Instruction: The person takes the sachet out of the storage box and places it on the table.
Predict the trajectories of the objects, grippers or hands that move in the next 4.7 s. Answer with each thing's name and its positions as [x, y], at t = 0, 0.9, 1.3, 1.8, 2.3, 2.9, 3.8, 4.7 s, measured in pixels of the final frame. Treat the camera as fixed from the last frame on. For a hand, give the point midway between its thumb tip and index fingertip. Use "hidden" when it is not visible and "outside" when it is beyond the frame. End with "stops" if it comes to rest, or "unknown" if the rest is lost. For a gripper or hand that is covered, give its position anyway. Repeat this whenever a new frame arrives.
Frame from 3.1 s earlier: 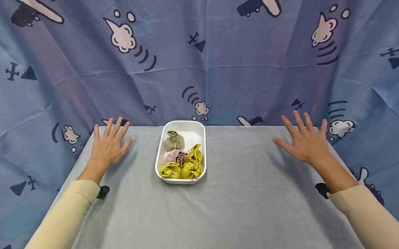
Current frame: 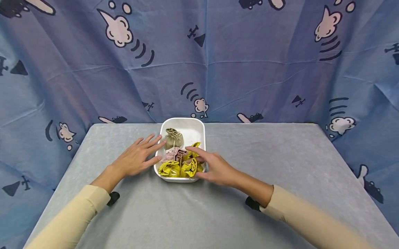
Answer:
yellow drawstring sachet: [190, 169] [188, 170] [187, 170] [189, 168] [193, 161] [218, 142] [243, 139] [244, 140]
right hand: [196, 162] [190, 166] [190, 167] [195, 160] [200, 148] [224, 130] [250, 127] [253, 126]

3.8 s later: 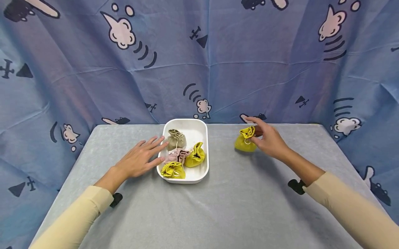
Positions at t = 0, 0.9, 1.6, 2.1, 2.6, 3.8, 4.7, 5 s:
right hand: [252, 128] [256, 127] [240, 128] [221, 135] [207, 146] [197, 153] stops

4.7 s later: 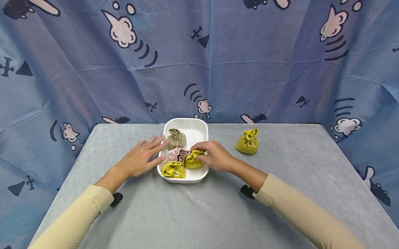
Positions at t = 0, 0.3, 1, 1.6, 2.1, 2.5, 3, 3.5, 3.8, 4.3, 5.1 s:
yellow drawstring sachet: [195, 159] [195, 158] [205, 147] [217, 136] [226, 135] [228, 138] [227, 144] stops
right hand: [199, 156] [199, 153] [209, 140] [223, 129] [231, 127] [234, 131] [232, 137] [230, 139] [224, 139] [202, 150] [180, 167]

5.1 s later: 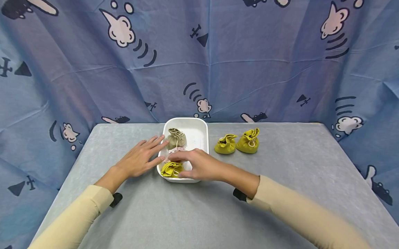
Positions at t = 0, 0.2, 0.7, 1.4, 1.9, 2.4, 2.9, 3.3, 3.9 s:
yellow drawstring sachet: [172, 169] [172, 169] [172, 171] [171, 172] [170, 173] [174, 170] [181, 168] [189, 161] [218, 156]
right hand: [180, 167] [178, 168] [176, 170] [174, 172] [175, 172] [176, 168] [182, 162] [191, 154] [220, 148]

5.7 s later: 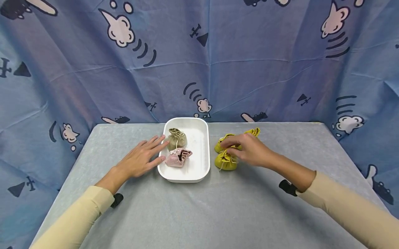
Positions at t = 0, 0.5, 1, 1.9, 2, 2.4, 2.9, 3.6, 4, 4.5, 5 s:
pink drawstring sachet: [178, 158] [178, 158] [178, 158] [175, 159] [176, 159] [175, 159] [175, 160] [180, 164] [184, 158] [197, 153] [222, 143]
right hand: [230, 150] [211, 148] [194, 154] [184, 156] [183, 157] [184, 156] [184, 157] [184, 155] [189, 150] [205, 142] [231, 132]

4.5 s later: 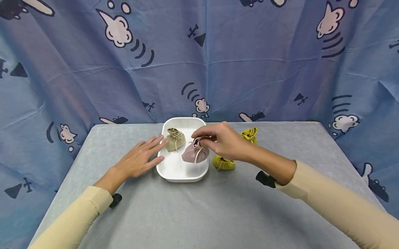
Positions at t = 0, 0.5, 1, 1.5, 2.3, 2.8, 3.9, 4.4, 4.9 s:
pink drawstring sachet: [195, 151] [219, 142] [242, 136] [252, 146] [247, 154] [247, 158] [246, 164] stops
right hand: [203, 141] [228, 131] [254, 124] [262, 135] [255, 144] [253, 148] [225, 140] [208, 137] [194, 134]

